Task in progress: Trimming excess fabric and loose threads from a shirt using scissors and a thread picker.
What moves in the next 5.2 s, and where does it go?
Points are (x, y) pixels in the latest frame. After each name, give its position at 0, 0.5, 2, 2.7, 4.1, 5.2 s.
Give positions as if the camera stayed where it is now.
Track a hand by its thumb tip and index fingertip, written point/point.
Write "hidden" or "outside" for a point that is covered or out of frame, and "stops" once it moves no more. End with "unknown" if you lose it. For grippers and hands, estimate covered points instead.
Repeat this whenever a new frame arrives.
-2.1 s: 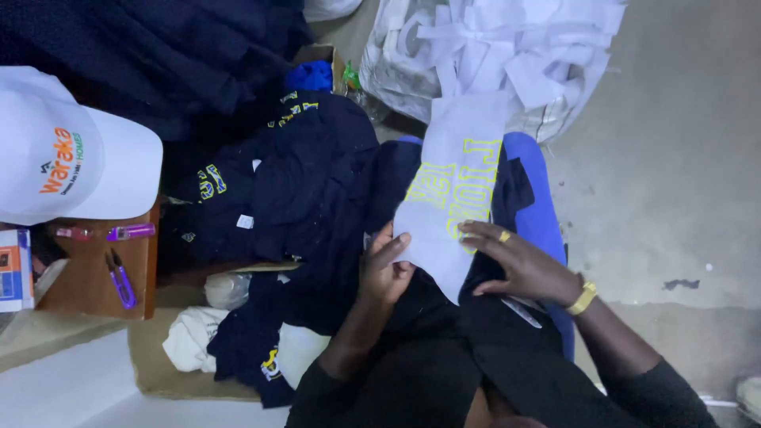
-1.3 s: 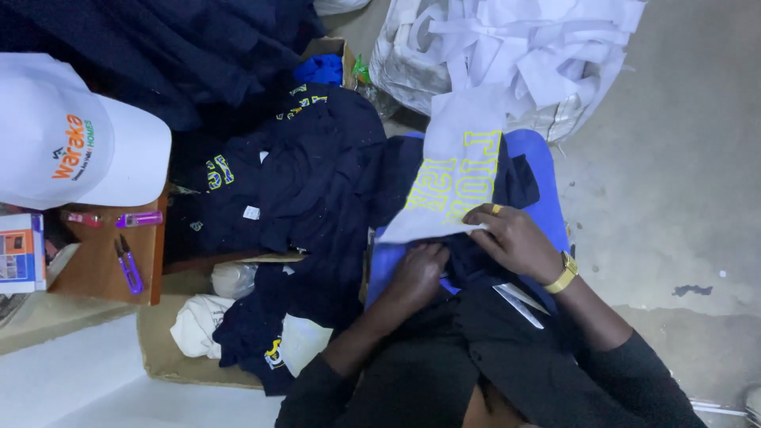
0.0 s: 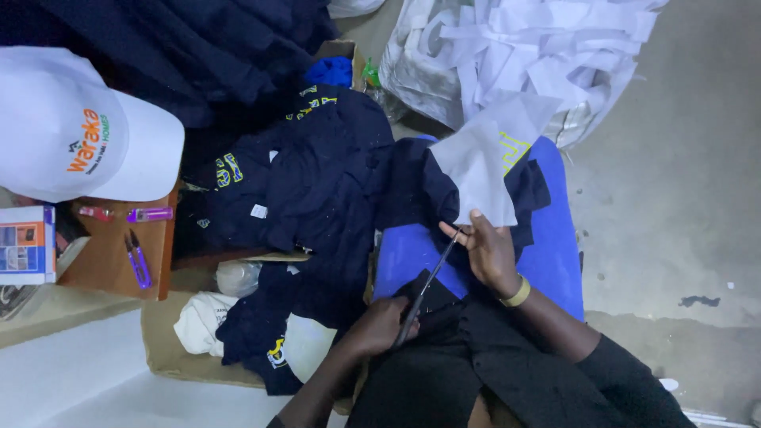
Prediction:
navy shirt with white embroidery backing: (464, 188) (464, 192) (461, 195) (462, 194) (473, 204) (488, 203)
large black-handled scissors: (428, 281) (437, 260) (443, 235) (422, 206) (355, 199) (412, 188)
white backing fabric offcut: (485, 160) (486, 167) (511, 141) (505, 138) (473, 183) (447, 200)
left hand: (428, 328)/(412, 319) (442, 308)/(430, 303) (463, 278)/(464, 281) (454, 238)/(459, 239) (412, 217)/(397, 199) (454, 230)/(447, 201)
right hand: (473, 213)/(471, 214) (467, 234)/(468, 216) (479, 264)/(467, 268) (482, 262)/(473, 250) (544, 204)/(538, 180) (438, 245)/(459, 239)

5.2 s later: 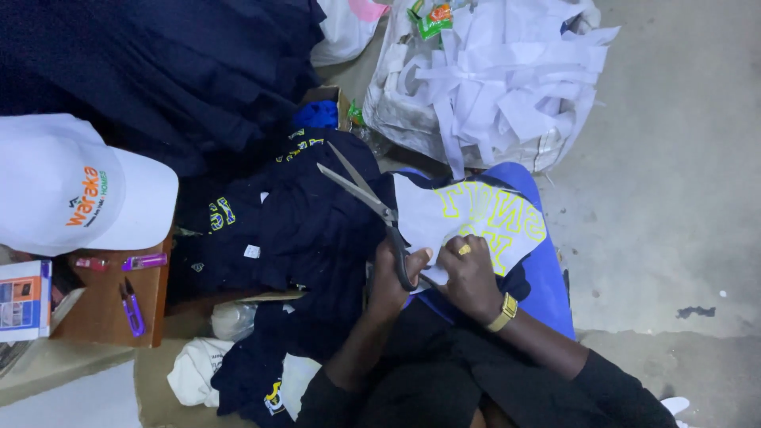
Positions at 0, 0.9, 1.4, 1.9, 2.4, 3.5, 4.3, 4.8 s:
navy shirt with white embroidery backing: (464, 226) (470, 224) (469, 225) (452, 223) (456, 218) (453, 219) (443, 224) (439, 220)
large black-handled scissors: (389, 216) (399, 209) (397, 161) (411, 157) (451, 261) (440, 305) (445, 292) (453, 287)
white backing fabric offcut: (426, 226) (432, 214) (433, 224) (453, 221) (506, 210) (542, 222) (525, 243) (526, 256)
left hand: (432, 253)/(424, 227) (438, 250)/(433, 231) (427, 185)/(428, 176) (428, 183)/(410, 168) (450, 299)/(445, 283) (416, 347)/(411, 334) (436, 330)/(427, 317) (443, 322)/(431, 318)
right hand: (422, 269)/(441, 262) (431, 248)/(450, 207) (458, 251)/(453, 210) (428, 243)/(436, 239) (468, 227)/(494, 238) (512, 240)/(520, 215) (489, 272)/(490, 264) (492, 286)/(498, 278)

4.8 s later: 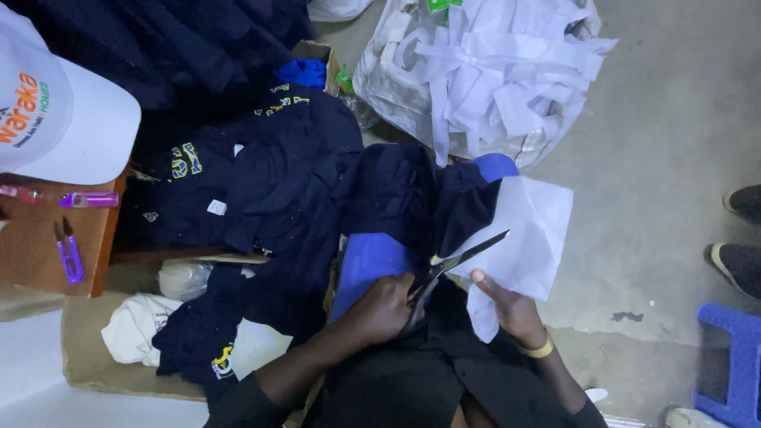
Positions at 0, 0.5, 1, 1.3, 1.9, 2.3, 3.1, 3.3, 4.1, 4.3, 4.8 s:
navy shirt with white embroidery backing: (428, 202) (428, 201) (435, 204) (434, 202) (439, 206) (439, 206) (446, 206) (432, 192) (319, 302) (256, 314) (230, 324)
large black-handled scissors: (436, 270) (437, 264) (429, 252) (431, 266) (422, 239) (418, 292) (454, 279) stops
white backing fabric offcut: (518, 247) (497, 256) (496, 271) (488, 273) (466, 282) (595, 230) (520, 119) (522, 104) hidden hidden hidden
navy ISK LIONS shirt: (276, 178) (276, 178) (276, 178) (276, 178) (276, 178) (276, 178) (276, 178) (276, 178) (276, 178) (276, 178) (259, 181)
left hand: (423, 304)/(411, 299) (424, 300)/(414, 298) (396, 277)/(392, 263) (406, 300)/(402, 290) (406, 280)/(399, 273) (383, 312)/(384, 286) (447, 230)/(464, 204) (418, 182)/(416, 171) (297, 298)/(322, 276) (252, 321)/(251, 288) (261, 165)/(263, 168)
right hand: (474, 274)/(478, 267) (459, 281)/(469, 265) (485, 272)/(495, 233) (469, 264)/(476, 239) (464, 275)/(467, 260) (583, 232)/(584, 219) (519, 122)/(517, 110) (587, 22)/(548, 41) (436, 260)/(405, 245) (455, 198)/(439, 184) (454, 250)/(436, 240)

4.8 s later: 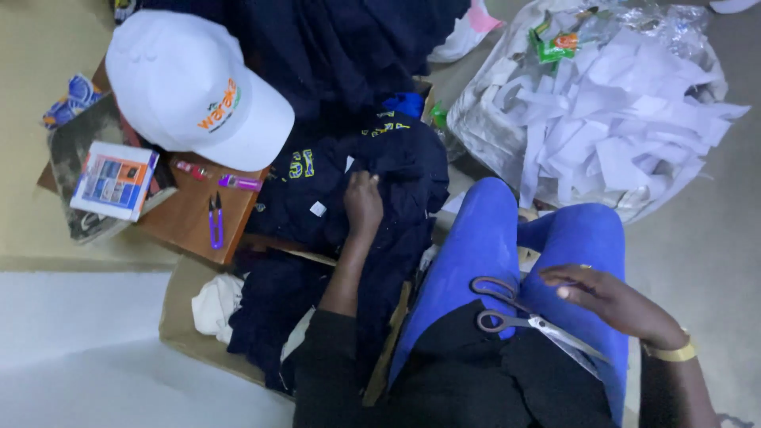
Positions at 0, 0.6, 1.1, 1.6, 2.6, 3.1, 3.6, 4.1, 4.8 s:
navy ISK LIONS shirt: (369, 190) (543, 182) (566, 247) (566, 251) (617, 265) (567, 255) (557, 264) (547, 272) (539, 282)
purple thread snips: (216, 222) (216, 222) (216, 222) (216, 222) (216, 222) (216, 222) (216, 222) (222, 213) (548, 305)
left hand: (373, 177)/(373, 179) (542, 275)/(560, 263) (489, 224)/(481, 215) (469, 231)/(471, 232) (545, 244)/(540, 228) (488, 201)/(477, 197) (481, 209)/(468, 216) (234, 222)/(219, 211) (549, 319)/(560, 295)
right hand: (556, 291)/(534, 277) (608, 234)/(617, 191) (616, 282)/(629, 285) (540, 278)/(535, 261) (637, 282)/(641, 280) (617, 341)/(627, 308) (601, 349)/(600, 339) (610, 350)/(607, 353) (589, 376)/(586, 331)

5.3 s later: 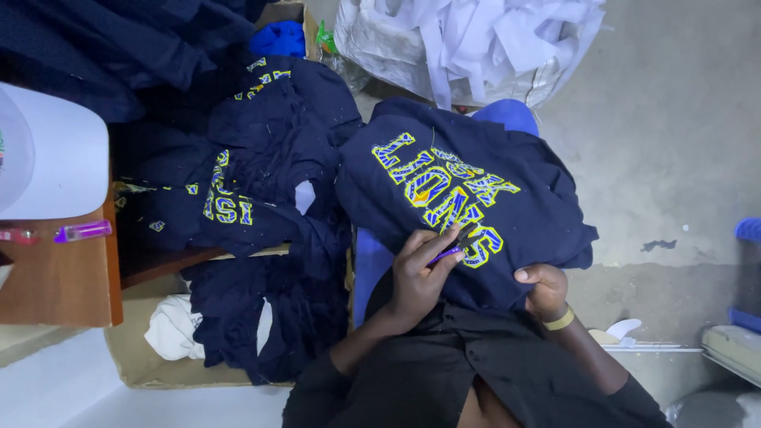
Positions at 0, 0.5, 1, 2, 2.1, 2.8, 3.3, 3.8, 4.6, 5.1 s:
purple thread snips: (449, 252) (452, 252) (452, 243) (452, 241) (453, 240) (453, 255) (453, 248) (455, 244) (463, 253) (467, 251)
left hand: (462, 252)/(456, 225) (467, 251)/(463, 224) (467, 244)/(464, 223) (461, 243)/(460, 223) (462, 242)/(461, 222) (467, 253)/(462, 232) (464, 248)/(461, 228) (466, 243)/(464, 219) (471, 254)/(475, 235) (473, 253)/(476, 234)
right hand: (536, 272)/(520, 234) (531, 281)/(517, 252) (534, 276)/(519, 239) (534, 279)/(519, 248) (535, 276)/(519, 247) (526, 266)/(512, 241) (523, 268)/(521, 263) (532, 277)/(523, 251) stops

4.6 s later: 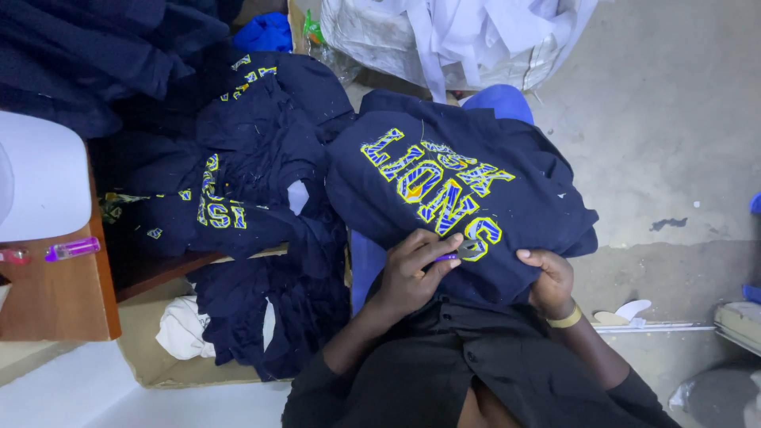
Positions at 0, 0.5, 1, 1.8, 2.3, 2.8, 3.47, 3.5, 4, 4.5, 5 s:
navy ISK LIONS shirt: (454, 190) (455, 193) (454, 192) (457, 195) (458, 198) (458, 200) (450, 216) (452, 217) (492, 216) (494, 224) (498, 230)
purple thread snips: (449, 256) (454, 253) (450, 251) (452, 258) (457, 256) (397, 216) (377, 221) (382, 222) (474, 273) (475, 282) (486, 274)
left hand: (459, 256)/(462, 236) (461, 254)/(463, 235) (459, 254)/(461, 231) (458, 262)/(461, 238) (462, 260)/(468, 243) (414, 220)/(396, 193) (389, 209)/(384, 181) (392, 212)/(391, 184) (491, 279)/(495, 239) (488, 288)/(493, 264) (489, 281)/(492, 256)
right hand: (536, 264)/(525, 236) (527, 262)/(519, 238) (534, 266)/(527, 246) (545, 243)/(526, 216) (547, 241)/(525, 217) (551, 264)/(543, 243) (503, 226)/(488, 208) (520, 232)/(507, 210) (550, 243)/(538, 220) (530, 250)/(524, 221) (527, 266)/(525, 233)

